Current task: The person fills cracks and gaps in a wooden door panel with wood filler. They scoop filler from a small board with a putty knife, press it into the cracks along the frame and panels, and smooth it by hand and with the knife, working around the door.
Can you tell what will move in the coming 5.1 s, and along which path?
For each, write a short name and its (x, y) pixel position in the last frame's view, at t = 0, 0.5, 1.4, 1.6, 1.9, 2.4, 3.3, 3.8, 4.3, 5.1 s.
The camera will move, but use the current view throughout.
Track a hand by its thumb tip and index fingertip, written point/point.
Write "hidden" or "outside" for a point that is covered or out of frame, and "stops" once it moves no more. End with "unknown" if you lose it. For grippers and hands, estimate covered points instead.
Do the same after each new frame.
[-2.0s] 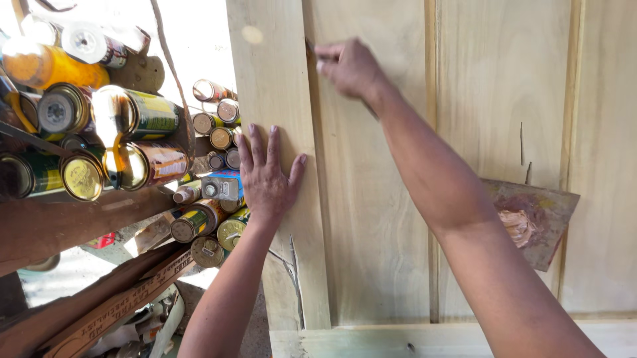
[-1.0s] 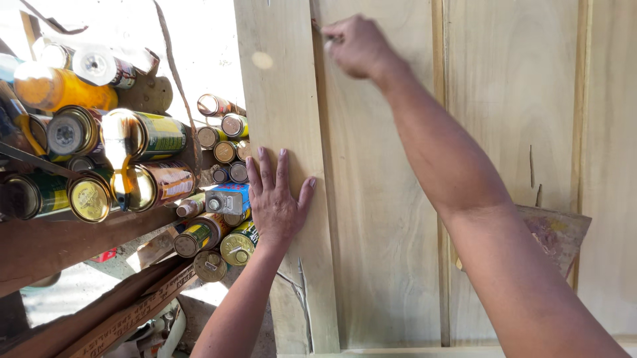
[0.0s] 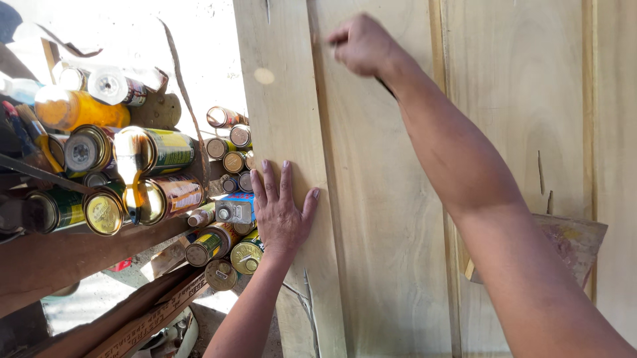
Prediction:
narrow metal putty knife: (340, 52) (336, 41) (317, 11) (323, 11) (326, 25) (317, 17) (322, 117) (309, 24) (337, 106) (320, 139)
right hand: (335, 55)/(335, 50) (331, 42)/(323, 31) (325, 23)/(318, 9) (332, 24)/(322, 13) (331, 30)/(334, 28) (320, 21)/(313, 23) (323, 127)/(317, 113) (306, 25)/(306, 21) (328, 99)/(328, 93) (322, 141)/(315, 127)

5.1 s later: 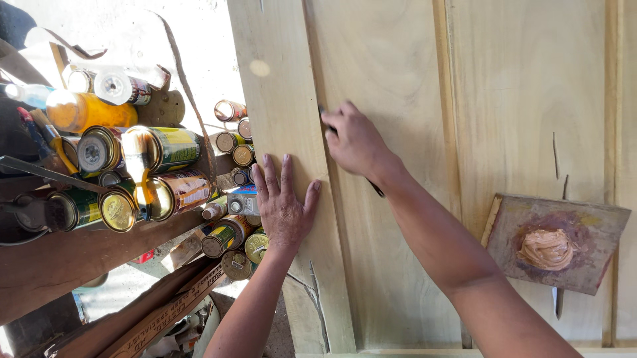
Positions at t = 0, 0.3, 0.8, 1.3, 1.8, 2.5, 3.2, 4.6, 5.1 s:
narrow metal putty knife: (329, 125) (319, 6) (325, 86) (321, 4) (345, 92) (323, 81) (312, 6) (526, 278) (490, 264)
left hand: (317, 183)/(285, 156) (317, 184)/(284, 156) (318, 185)/(287, 158) (317, 185)/(286, 158) (318, 185)/(286, 157) (318, 185)/(286, 158) (317, 187)/(285, 159) (307, 174)/(275, 147) (311, 173)/(280, 146)
right hand: (331, 127)/(323, 113) (319, 13)/(329, 15) (329, 97)/(320, 89) (316, 8)/(324, 9) (341, 101)/(345, 99) (324, 86)/(316, 77) (311, 14)/(314, 19) (522, 293)/(524, 274) (487, 272)/(489, 253)

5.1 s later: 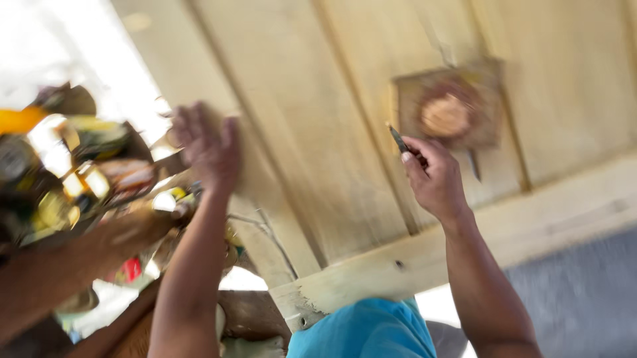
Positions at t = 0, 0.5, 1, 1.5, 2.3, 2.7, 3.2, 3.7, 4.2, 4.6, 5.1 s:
narrow metal putty knife: (403, 146) (263, 105) (256, 89) (270, 97) (249, 69) (243, 64) (257, 77) (248, 73) (246, 57) (241, 48) (272, 77)
left hand: (229, 118)/(193, 102) (239, 123)/(200, 105) stops
right hand: (402, 154)/(401, 137) (266, 109)/(258, 97) (271, 96)/(264, 92) (267, 103)/(258, 98) (256, 77)/(250, 74) (253, 71)/(246, 64) (262, 73)/(254, 74) (248, 73)/(240, 69) (245, 60)/(237, 61) (242, 53)/(232, 51) (266, 80)/(272, 79)

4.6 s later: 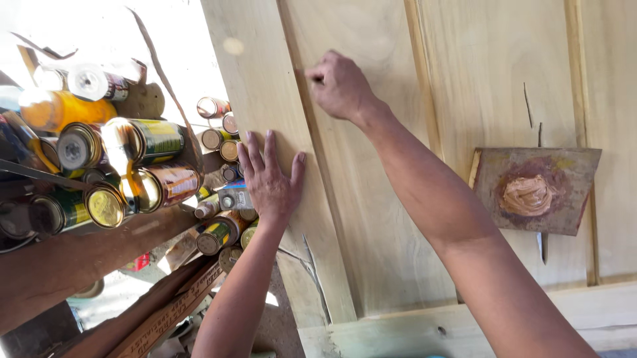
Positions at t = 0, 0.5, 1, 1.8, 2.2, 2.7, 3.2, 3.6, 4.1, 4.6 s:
narrow metal putty knife: (316, 79) (340, 112) (334, 110) (306, 76) (316, 69) (312, 64) (336, 100) (327, 170) (308, 100) (320, 61)
right hand: (315, 84)/(305, 80) (334, 114)/(339, 114) (328, 114)/(327, 106) (310, 85)/(307, 72) (324, 78)/(315, 77) (309, 75)/(305, 71) (332, 102)/(330, 91) (330, 168)/(323, 153) (312, 104)/(304, 90) (316, 62)/(313, 47)

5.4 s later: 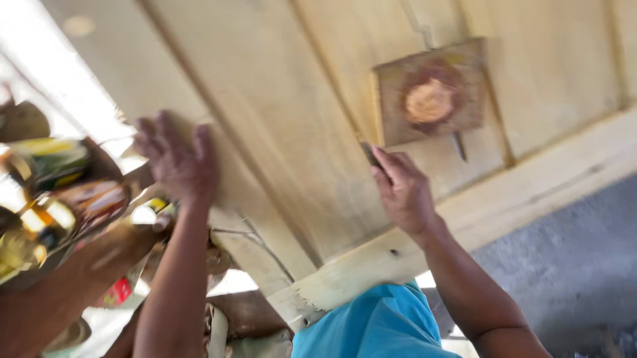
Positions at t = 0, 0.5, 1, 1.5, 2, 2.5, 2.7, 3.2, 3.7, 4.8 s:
narrow metal putty knife: (373, 159) (426, 136) (407, 137) (267, 164) (271, 150) (267, 147) (272, 145) (251, 129) (246, 119) (244, 124)
left hand: (202, 127)/(158, 111) (190, 125)/(144, 112) (196, 121)/(151, 107) (204, 121)/(160, 107) (208, 118)/(164, 104) (208, 121)/(164, 107) (208, 120)/(164, 106) (211, 119)/(167, 105) (210, 119)/(166, 105) (209, 125)/(163, 109)
right hand: (375, 168)/(375, 147) (429, 152)/(426, 135) (409, 146)/(407, 131) (270, 173)/(261, 160) (280, 159)/(262, 140) (272, 153)/(255, 145) (272, 152)/(257, 145) (264, 141)/(249, 131) (249, 130)/(237, 107) (250, 128)/(233, 121)

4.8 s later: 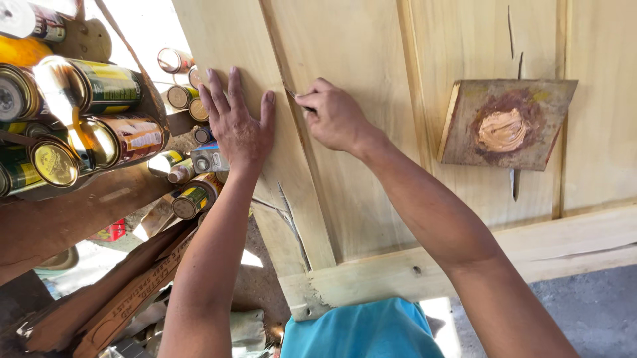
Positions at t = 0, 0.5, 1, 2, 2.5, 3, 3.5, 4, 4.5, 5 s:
narrow metal putty knife: (305, 104) (298, 86) (313, 94) (311, 73) (331, 192) (296, 121) (434, 187) (478, 160) (431, 174) (330, 210)
left hand: (270, 96)/(232, 69) (271, 97)/(233, 70) (268, 96)/(230, 70) (268, 96)/(231, 70) (267, 95)/(230, 69) (266, 96)/(229, 70) (260, 94)/(223, 67) (254, 89)/(215, 64) (258, 91)/(220, 66) (263, 89)/(226, 71)
right hand: (309, 110)/(295, 99) (302, 91)/(291, 77) (316, 106)/(306, 93) (305, 78)/(301, 59) (330, 194)/(319, 177) (305, 131)/(293, 114) (430, 191)/(435, 171) (476, 174)/(476, 155) (433, 183)/(431, 166) (337, 220)/(330, 205)

